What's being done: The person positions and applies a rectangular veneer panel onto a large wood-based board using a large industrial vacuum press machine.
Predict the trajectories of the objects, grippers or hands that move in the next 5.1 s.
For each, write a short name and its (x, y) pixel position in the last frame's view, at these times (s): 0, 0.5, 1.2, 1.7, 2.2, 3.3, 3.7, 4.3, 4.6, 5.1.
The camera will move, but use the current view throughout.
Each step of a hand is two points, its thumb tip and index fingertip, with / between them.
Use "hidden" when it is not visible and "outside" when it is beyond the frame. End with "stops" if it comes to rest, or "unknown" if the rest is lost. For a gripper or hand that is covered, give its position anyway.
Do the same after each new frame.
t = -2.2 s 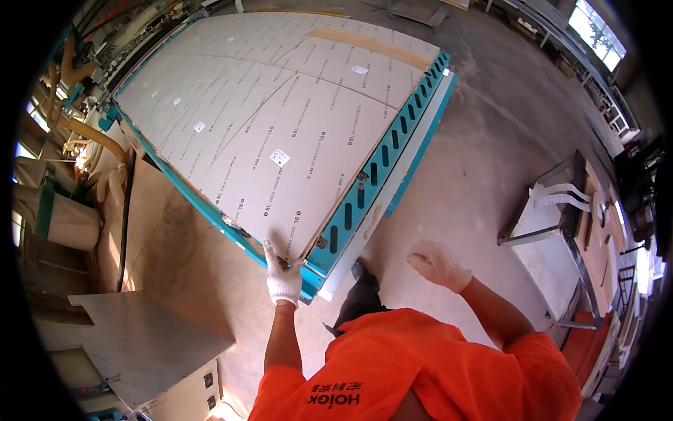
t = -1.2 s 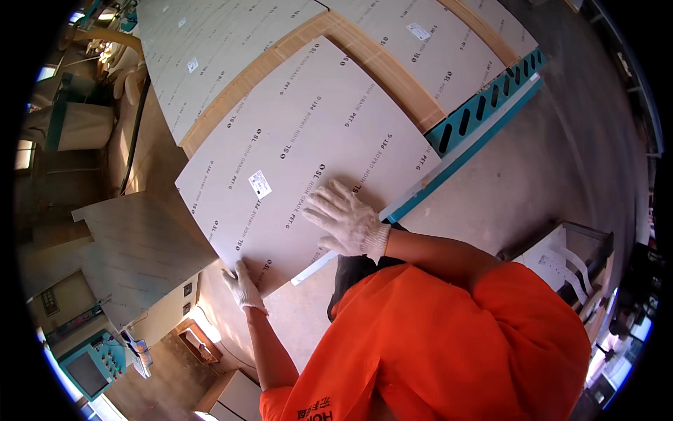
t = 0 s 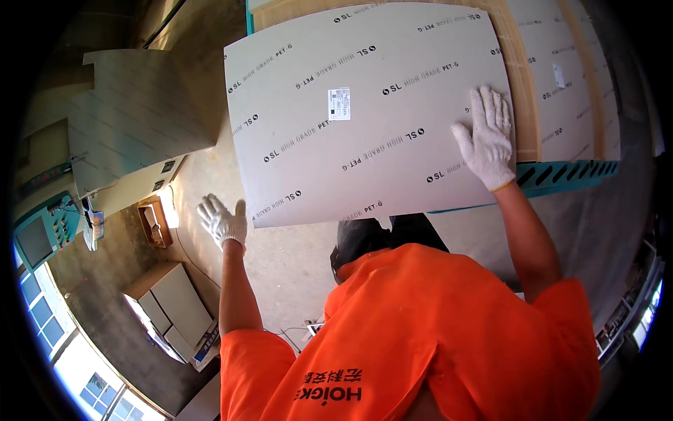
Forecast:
rectangular grey film-covered panel: (363, 111) (366, 114) (358, 100) (373, 96) (400, 97) (415, 105) (388, 100) (350, 97) (332, 90) (320, 85)
left hand: (241, 199)/(213, 187) (391, 90)/(370, 48) (263, 126)/(261, 131) (258, 125)/(245, 118) (378, 53)/(357, 17) (413, 42)/(395, 6) (436, 35)/(414, 1) (264, 112)/(232, 89) (276, 160)/(244, 124) (270, 137)/(248, 97)
right hand: (456, 126)/(477, 93) (449, 77)/(472, 50) (247, 69)/(257, 35) (463, 25)/(478, 10) (442, 30)/(456, 8) (466, 97)/(480, 50) (490, 196)/(506, 159) (389, 57)/(391, 20) (308, 53)/(310, 15) (311, 54)/(312, 14)

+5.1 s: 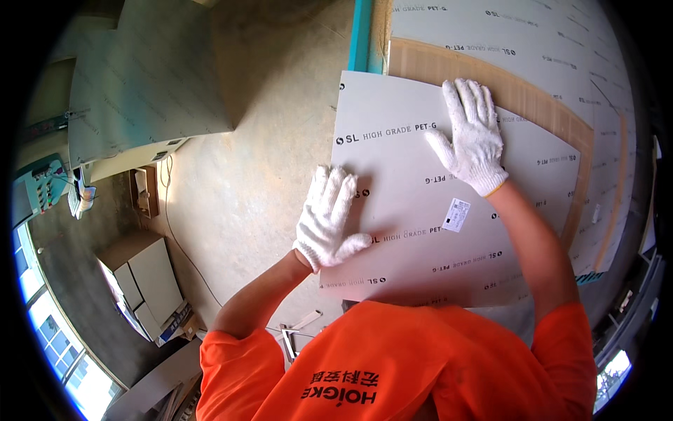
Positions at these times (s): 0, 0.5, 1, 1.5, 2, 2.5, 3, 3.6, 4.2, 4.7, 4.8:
rectangular grey film-covered panel: (452, 195) (445, 197) (445, 193) (448, 201) (451, 201) (442, 220) (449, 225) (448, 205) (436, 235) stops
left hand: (372, 221)/(352, 157) (376, 136)/(333, 79) (424, 306)/(411, 276) (268, 261)/(230, 260) (314, 265)/(292, 246) (308, 265)/(296, 250) (446, 288)/(459, 256) (337, 300)/(329, 290) (334, 281)/(325, 272) stops
right hand: (432, 128)/(452, 83) (436, 120)/(450, 77) (433, 114)/(446, 74) (438, 149)/(443, 110) (441, 153)/(444, 116) (402, 268)/(397, 233) (460, 243)/(455, 236) (510, 192)/(506, 186) (518, 198)/(520, 189) (526, 201)/(524, 191) (527, 201)/(525, 189)

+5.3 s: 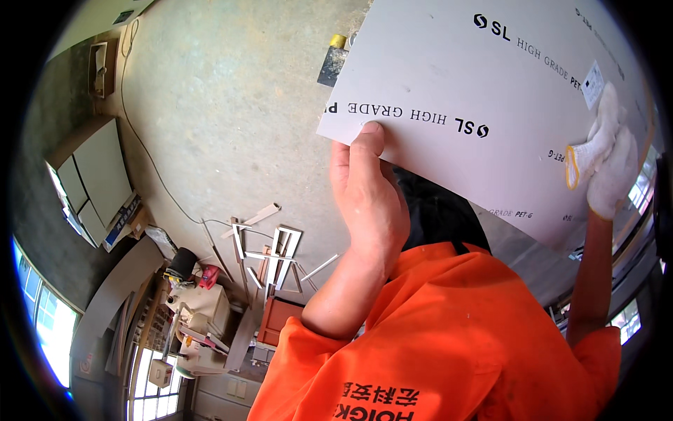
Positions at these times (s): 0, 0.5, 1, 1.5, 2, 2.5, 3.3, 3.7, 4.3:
rectangular grey film-covered panel: (531, 100) (534, 102) (532, 95) (553, 72) stops
left hand: (361, 129)/(372, 110) (365, 140)/(379, 115) (291, 147)/(309, 120) (482, 242)/(517, 174) (533, 265)/(549, 249) (564, 277)/(578, 279) (570, 261)/(576, 243) (586, 254)/(607, 228) (640, 170)/(582, 184)
right hand: (608, 131)/(613, 127) (620, 139)/(613, 134) (612, 135)/(609, 130) (600, 193)/(588, 208) (602, 255)/(598, 267) (569, 284)/(568, 266) (572, 274)/(572, 267) (588, 291)/(582, 288) (550, 267)/(544, 264)

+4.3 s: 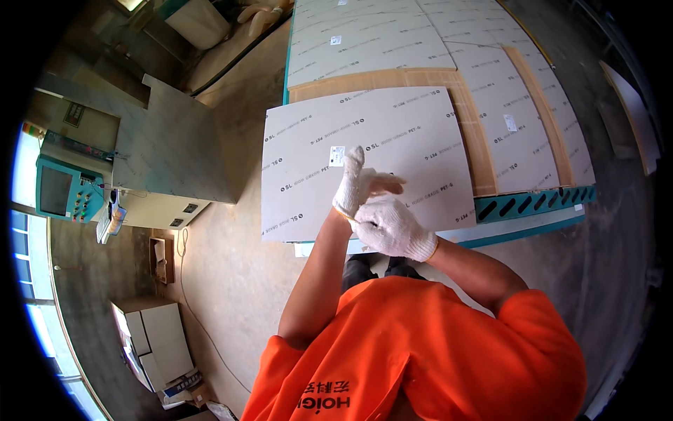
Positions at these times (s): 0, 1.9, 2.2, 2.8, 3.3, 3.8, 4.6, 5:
rectangular grey film-covered panel: (363, 156) (379, 133) (375, 159) (383, 164) (395, 167) (402, 173) (376, 155) (380, 155)
left hand: (349, 146)/(397, 182) (150, 123)/(168, 96) (248, 166)/(256, 165) (307, 162)/(296, 136) (395, 153)/(383, 119) (391, 146)/(381, 116) (466, 117)/(449, 95) (326, 117)/(309, 102)
right hand: (359, 224)/(365, 228) (517, 83)/(502, 80) (477, 147)/(471, 144) (457, 208)/(468, 172) (423, 97)/(435, 72) (454, 304)/(467, 272) (438, 165)/(453, 132) (439, 164)/(454, 134)

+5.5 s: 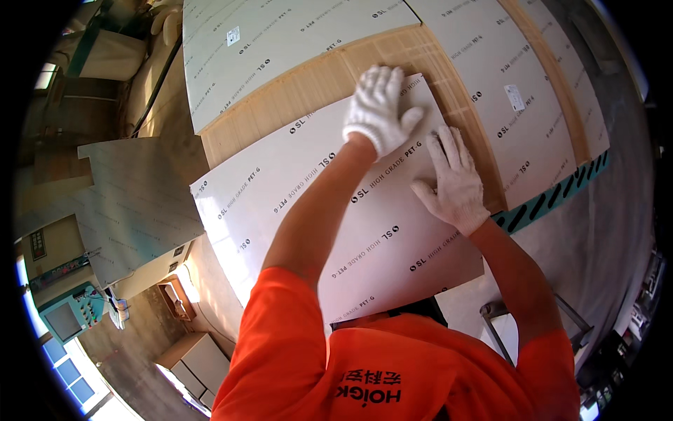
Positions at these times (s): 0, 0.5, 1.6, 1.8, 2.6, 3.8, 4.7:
rectangular grey film-covered panel: (347, 200) (321, 204) (275, 229) (278, 236) hidden (309, 236) (334, 216)
left hand: (416, 107)/(394, 68) (454, 100)/(434, 62) (266, 278)/(226, 258) (281, 301)/(250, 265) (205, 143)/(181, 125) (346, 315)/(325, 293) (232, 249)/(241, 249)
right hand: (419, 182)/(434, 137) (419, 178)/(427, 130) (193, 213)/(180, 188) (256, 185)/(252, 149) unknown

